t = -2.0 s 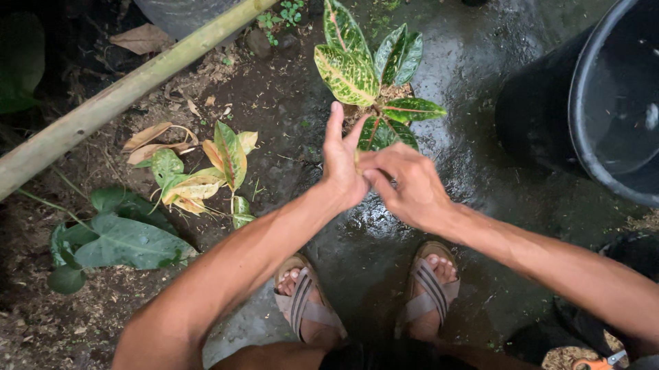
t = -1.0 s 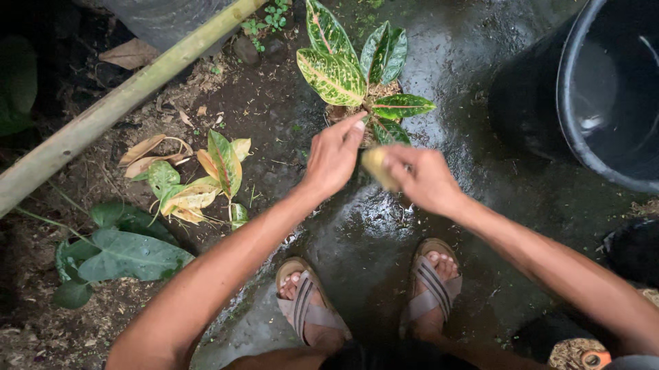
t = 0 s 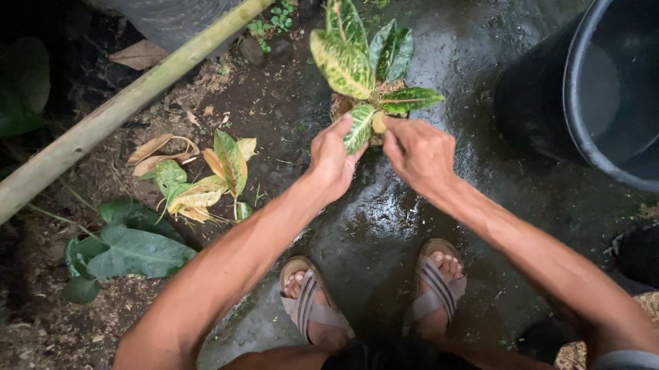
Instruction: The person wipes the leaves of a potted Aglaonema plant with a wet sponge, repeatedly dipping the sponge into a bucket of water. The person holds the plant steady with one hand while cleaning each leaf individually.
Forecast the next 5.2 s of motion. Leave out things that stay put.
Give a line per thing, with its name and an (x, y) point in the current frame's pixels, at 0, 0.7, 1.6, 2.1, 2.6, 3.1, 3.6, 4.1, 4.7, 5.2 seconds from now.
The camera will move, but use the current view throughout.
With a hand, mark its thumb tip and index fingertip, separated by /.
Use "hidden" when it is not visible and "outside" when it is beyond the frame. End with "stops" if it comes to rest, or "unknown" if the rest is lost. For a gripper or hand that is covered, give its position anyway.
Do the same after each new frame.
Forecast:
yellow sponge: (379, 123) (350, 135) (456, 142) outside (657, 63) (587, 75) (497, 91) (432, 121) (417, 144) (424, 165)
left hand: (347, 117)/(361, 113) (337, 112)/(367, 113) (362, 145)/(362, 132) (369, 164)/(370, 145) (395, 137)/(399, 103) (386, 94)/(381, 94) (353, 131)/(358, 135) (336, 133)/(325, 125) (327, 69)/(325, 74) (282, 149)/(300, 158)
right hand: (388, 132)/(383, 121) (365, 152)/(356, 135) (477, 142)/(464, 131) (624, 74)/(624, 65) (616, 87)/(602, 79) (380, 64)/(414, 58) (483, 92)/(480, 96) (424, 104)/(409, 82) (416, 130)/(411, 107) (422, 158)/(409, 149)

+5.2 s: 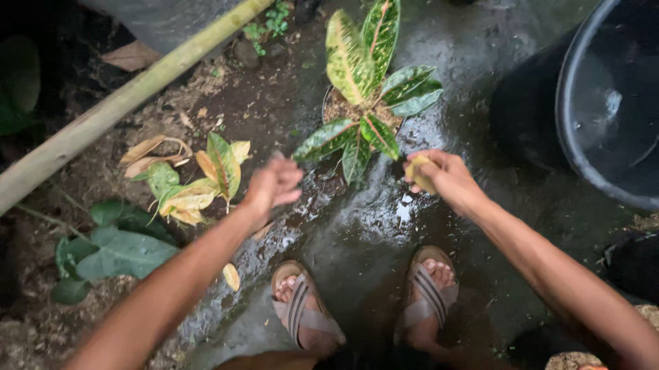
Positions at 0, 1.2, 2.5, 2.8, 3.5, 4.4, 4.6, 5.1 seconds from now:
yellow sponge: (421, 173) (357, 136) (368, 195) (396, 197) (396, 172) (360, 140) (351, 133) (345, 160)
left hand: (280, 154)/(297, 163) (330, 135)/(360, 127) (343, 152)/(352, 146) (362, 179)/(362, 139) (361, 151)/(362, 129) (347, 143)/(358, 137) (347, 144)/(360, 134) (317, 127)/(369, 129)
right hand: (419, 166)/(406, 157) (361, 147)/(360, 132) (384, 202)/(374, 190) (405, 197)/(396, 188) (404, 166)/(396, 157) (375, 138)/(378, 136) (367, 148)/(371, 149) (357, 178)/(352, 160)

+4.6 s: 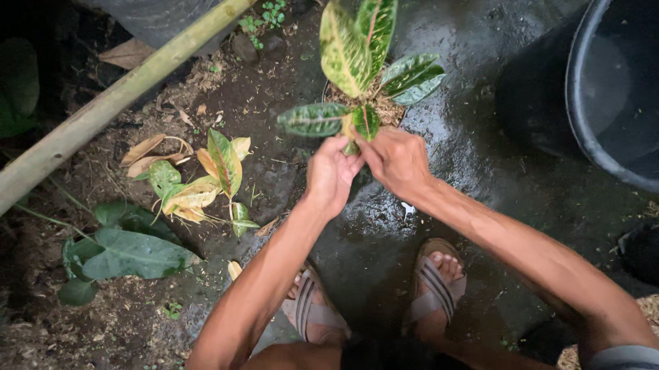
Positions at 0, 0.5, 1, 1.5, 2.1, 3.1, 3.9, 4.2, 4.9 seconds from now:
yellow sponge: (348, 125) (342, 153) (405, 180) (413, 174) (349, 166) (444, 107) (359, 134) (359, 142) (440, 136)
left hand: (344, 137)/(357, 126) (313, 120)/(366, 121) (335, 142)/(348, 133) (363, 156)/(357, 128) (345, 148)/(349, 142) (365, 131)/(359, 118) (333, 121)/(365, 109) (326, 117)/(366, 107) (397, 159)/(371, 114)
right hand: (365, 140)/(369, 141) (355, 171)/(349, 153) (422, 179)/(412, 169) (419, 161)/(414, 151) (362, 187)/(353, 171) (463, 109)/(455, 94) (384, 148)/(371, 140) (380, 152)/(367, 146) (454, 133)/(448, 121)

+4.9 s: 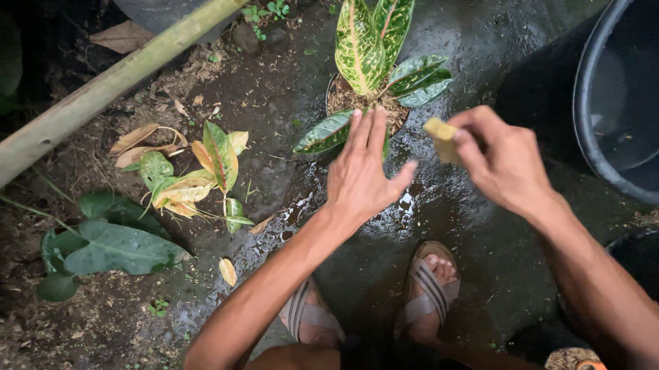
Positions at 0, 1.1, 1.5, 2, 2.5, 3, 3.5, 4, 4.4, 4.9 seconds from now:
yellow sponge: (444, 139) (358, 173) (487, 138) (427, 128) (427, 124) (418, 148) (413, 145) (410, 163) (443, 192) (651, 86)
left hand: (400, 160)/(375, 113) (351, 131)/(353, 112) (361, 168)/(354, 141) (327, 160)/(330, 151) (330, 160)/(336, 146) (308, 98)/(319, 93) (299, 124)/(308, 115) (313, 98)/(319, 93) (337, 159)/(357, 161) (376, 135)/(381, 129)
right hand: (458, 135)/(453, 124) (373, 187)/(361, 167) (503, 125)/(485, 124) (426, 109)/(423, 108) (421, 105)/(411, 105) (416, 135)/(402, 125) (412, 127)/(401, 111) (410, 147)/(408, 109) (438, 174)/(430, 161) (649, 96)/(650, 75)

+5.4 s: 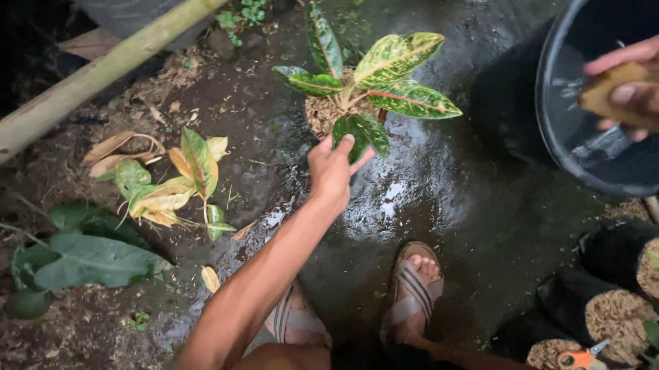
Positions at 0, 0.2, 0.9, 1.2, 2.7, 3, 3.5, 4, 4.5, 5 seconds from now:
yellow sponge: (618, 95) (479, 139) (340, 133) (348, 130) (336, 148) (354, 169) (383, 231) (374, 128) (347, 114) (355, 128)
left hand: (349, 138)/(357, 130) (352, 140)/(359, 127) (354, 155)/(352, 117) (354, 159)/(347, 113) (298, 122)/(349, 114) (305, 128)/(338, 120) (347, 168)/(350, 135) (341, 123)/(344, 105) (334, 124)/(345, 110) (334, 126)/(339, 113)
right hand: (610, 91)/(590, 65) (472, 132)/(447, 113) (366, 146)/(348, 129) (372, 149)/(342, 131) (365, 176)/(338, 158) (392, 179)/(361, 165) (390, 219)/(378, 225) (375, 133)/(375, 117) (356, 132)/(351, 108) (347, 161)/(334, 139)

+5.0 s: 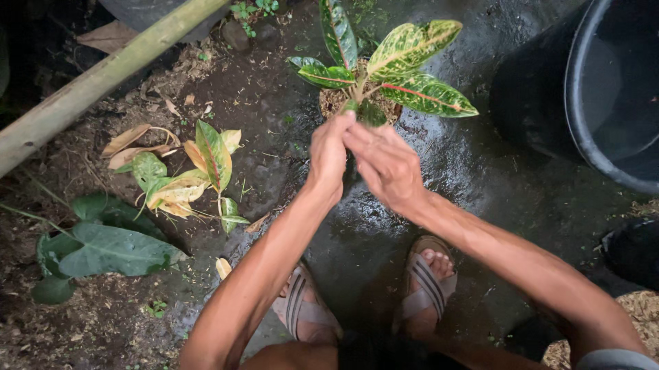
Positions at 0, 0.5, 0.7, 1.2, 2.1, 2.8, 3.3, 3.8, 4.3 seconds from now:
yellow sponge: (370, 121) (377, 135) (365, 125) (353, 124) (420, 166) (410, 163) (405, 162) (418, 142) (405, 131)
left hand: (349, 118)/(353, 106) (349, 106)/(356, 97) (341, 103)/(359, 107) (341, 109)/(354, 112) (363, 153)/(361, 140) (317, 116)/(313, 107) (296, 113)/(308, 109) (328, 153)/(349, 138) (339, 149)/(359, 158)
right hand: (361, 155)/(349, 132) (384, 145)/(384, 121) (371, 132)/(373, 109) (360, 155)/(350, 131) (440, 163)/(427, 148) (412, 135)/(409, 123) (402, 165)/(401, 147) (404, 154)/(397, 137) (413, 123)/(401, 111)

